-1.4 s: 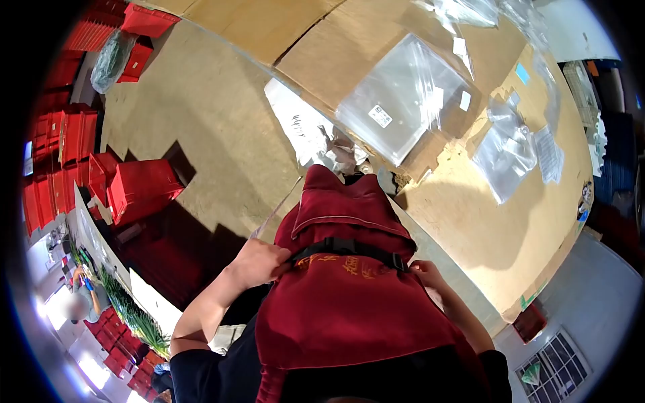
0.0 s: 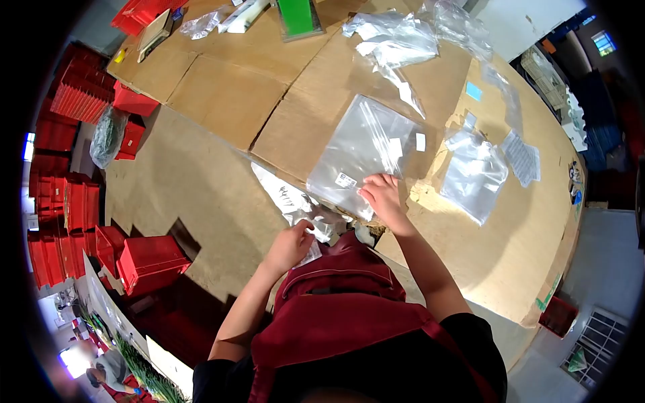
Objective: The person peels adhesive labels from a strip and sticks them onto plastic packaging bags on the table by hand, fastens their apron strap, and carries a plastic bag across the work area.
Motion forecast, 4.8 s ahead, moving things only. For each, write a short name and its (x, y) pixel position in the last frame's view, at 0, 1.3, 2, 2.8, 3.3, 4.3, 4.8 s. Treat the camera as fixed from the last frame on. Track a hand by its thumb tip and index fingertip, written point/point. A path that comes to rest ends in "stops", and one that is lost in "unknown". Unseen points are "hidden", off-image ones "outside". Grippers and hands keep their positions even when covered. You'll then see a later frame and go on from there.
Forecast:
strip of white adhesive labels: (312, 245) (314, 219) (315, 217) (332, 209) (316, 221) (314, 215) (330, 202)
left hand: (314, 239)/(311, 229) (314, 209)/(313, 207) (316, 211)/(314, 215) (335, 207)/(338, 198) (316, 208)/(317, 211) (316, 203)/(311, 206) (329, 203)/(329, 197)
right hand: (362, 193)/(366, 191) (353, 171)/(363, 151) (358, 193)/(368, 161) (340, 200)/(344, 192) (352, 193)/(354, 174) (349, 187)/(355, 176) (372, 159)/(373, 148)

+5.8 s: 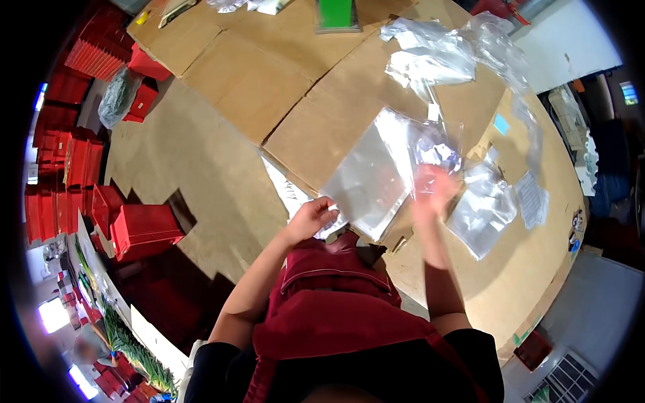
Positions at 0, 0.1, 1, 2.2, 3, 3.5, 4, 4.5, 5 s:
strip of white adhesive labels: (331, 224) (343, 223) (318, 228) (323, 236) (321, 232) (327, 224) (325, 239) (320, 245) (289, 250)
left hand: (335, 215)/(335, 211) (347, 218)/(347, 212) (327, 217)/(323, 209) (327, 230)/(323, 229) (323, 201)/(321, 221) (328, 226)/(327, 224) (327, 238)/(329, 230) (323, 243)/(324, 236) (267, 250)/(263, 251)
right hand: (405, 178)/(412, 172) (352, 215)/(356, 210) (461, 166)/(460, 163) (373, 184)/(384, 177) (335, 233)/(339, 210) (335, 219)/(339, 213) (330, 232)/(334, 227) (326, 233)/(331, 231) (369, 187)/(380, 179)

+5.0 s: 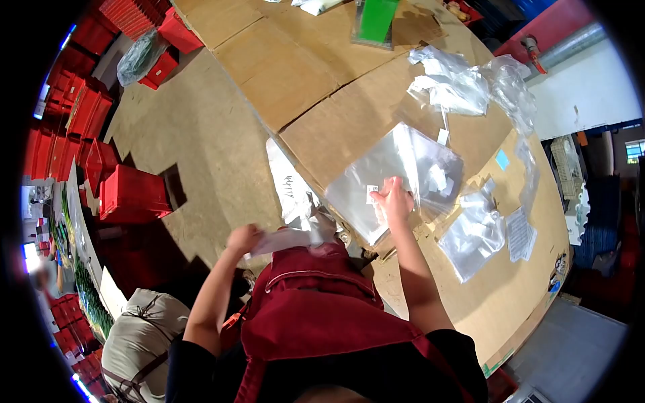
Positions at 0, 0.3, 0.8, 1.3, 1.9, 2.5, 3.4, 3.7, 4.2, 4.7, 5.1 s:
strip of white adhesive labels: (282, 240) (169, 284) (309, 235) (330, 231) (318, 233) (317, 230) (319, 230) (317, 228) (316, 232) (309, 240) (322, 238)
bunch of clear plastic bags: (408, 175) (408, 175) (417, 174) (418, 172) (418, 172) (419, 173) (418, 176) (426, 171) (422, 172) (417, 170) (427, 171)
left hand: (261, 235)/(256, 236) (197, 294)/(195, 294) (310, 232)/(298, 230) (337, 221)/(335, 221) (324, 221)/(321, 219) (316, 216)/(313, 218) (316, 226)/(312, 231) (320, 223)/(318, 222) (320, 221)/(320, 221) (323, 219)/(318, 218) (338, 228)/(334, 221)
right hand: (373, 191)/(385, 187) (372, 216)/(377, 212) (459, 189)/(464, 185) (347, 217)/(350, 216) (367, 196)/(377, 192) (443, 186)/(451, 185) (372, 208)/(376, 209) (436, 196)/(439, 189) (380, 197)/(394, 187) (452, 187)/(458, 181) (356, 216)/(361, 212)

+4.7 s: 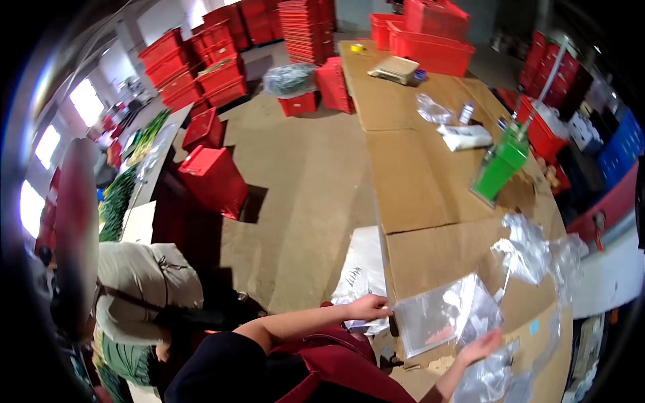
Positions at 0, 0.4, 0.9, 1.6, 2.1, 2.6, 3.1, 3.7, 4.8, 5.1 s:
strip of white adhesive labels: (369, 323) (380, 327) (369, 326) (382, 327) (377, 329) (393, 335) (387, 333) (382, 332) (377, 325) (394, 326)
left hand: (390, 314)/(385, 311) (397, 326)/(396, 320) (390, 321)/(385, 316) (388, 323)/(388, 320) (385, 327)/(378, 325) (395, 335)/(402, 330) (389, 328)/(394, 326) (390, 328)/(396, 326) (386, 322)/(383, 318) (397, 324)/(396, 321)
right hand: (490, 332)/(496, 330) (410, 325)/(415, 324) (418, 335)/(424, 332) (413, 322)/(417, 324) (423, 330)/(426, 332) (407, 331)/(411, 328) (397, 328)/(400, 327) (390, 325)/(393, 328) (490, 335)/(497, 336) (406, 324)/(409, 323)

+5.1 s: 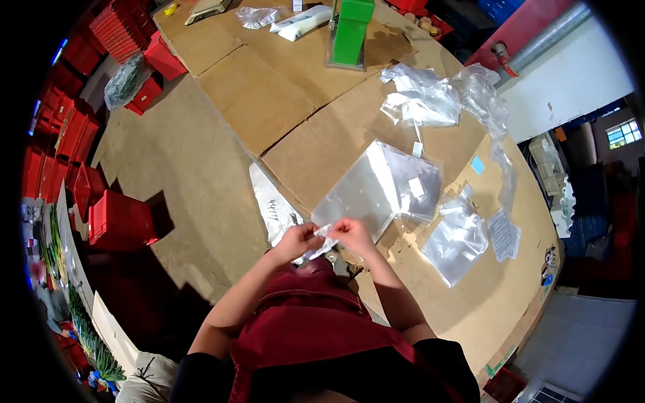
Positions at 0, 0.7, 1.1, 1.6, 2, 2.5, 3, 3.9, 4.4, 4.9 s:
strip of white adhesive labels: (321, 243) (304, 253) (301, 254) (310, 250) (305, 255) (305, 253) (310, 242) (301, 250) (310, 249) (316, 250)
left hand: (321, 240)/(319, 237) (307, 248)/(299, 249) (306, 246)/(301, 250) (315, 243)/(312, 240) (306, 248)/(303, 247) (306, 244)/(302, 246) (312, 237)/(313, 236) (303, 238)/(297, 244) (316, 240)/(312, 243) (318, 247)/(318, 244)
right hand: (331, 233)/(333, 231) (353, 230)/(359, 226) (431, 194)/(437, 190) (352, 216)/(361, 210) (361, 215)/(366, 208) (352, 230)/(358, 220) (397, 205)/(398, 203) (364, 220)/(366, 216) (395, 203)/(391, 203) (422, 200)/(425, 198)

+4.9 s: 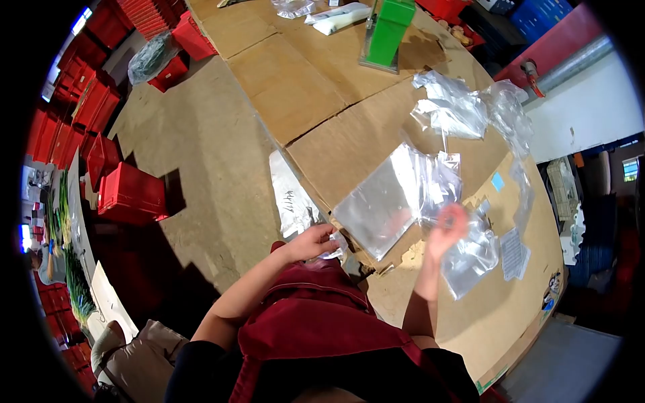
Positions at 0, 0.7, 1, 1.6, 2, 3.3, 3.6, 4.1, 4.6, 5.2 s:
strip of white adhesive labels: (333, 247) (324, 243) (313, 232) (325, 211) (295, 237) (361, 86) (378, 97) stops
bunch of clear plastic bags: (433, 185) (433, 185) (427, 186) (429, 191) (429, 191) (428, 187) (422, 186) (387, 199) (384, 205) (436, 311)
left hand: (335, 245)/(336, 241) (326, 232)/(327, 235) (310, 209)/(306, 220) (321, 206)/(321, 207) (272, 230)/(278, 220) (365, 74)/(363, 70) (401, 129)/(402, 107) (350, 247)/(374, 226) (351, 243)/(370, 231) (367, 205)/(361, 185)
right hand: (443, 210)/(447, 208) (374, 223)/(385, 213) (417, 210)/(418, 208) (365, 216)/(368, 207) (307, 271)/(301, 252) (385, 223)/(399, 198) (410, 189)/(427, 177) (417, 180)/(417, 174) (418, 185)/(421, 180) (474, 323)/(479, 317)

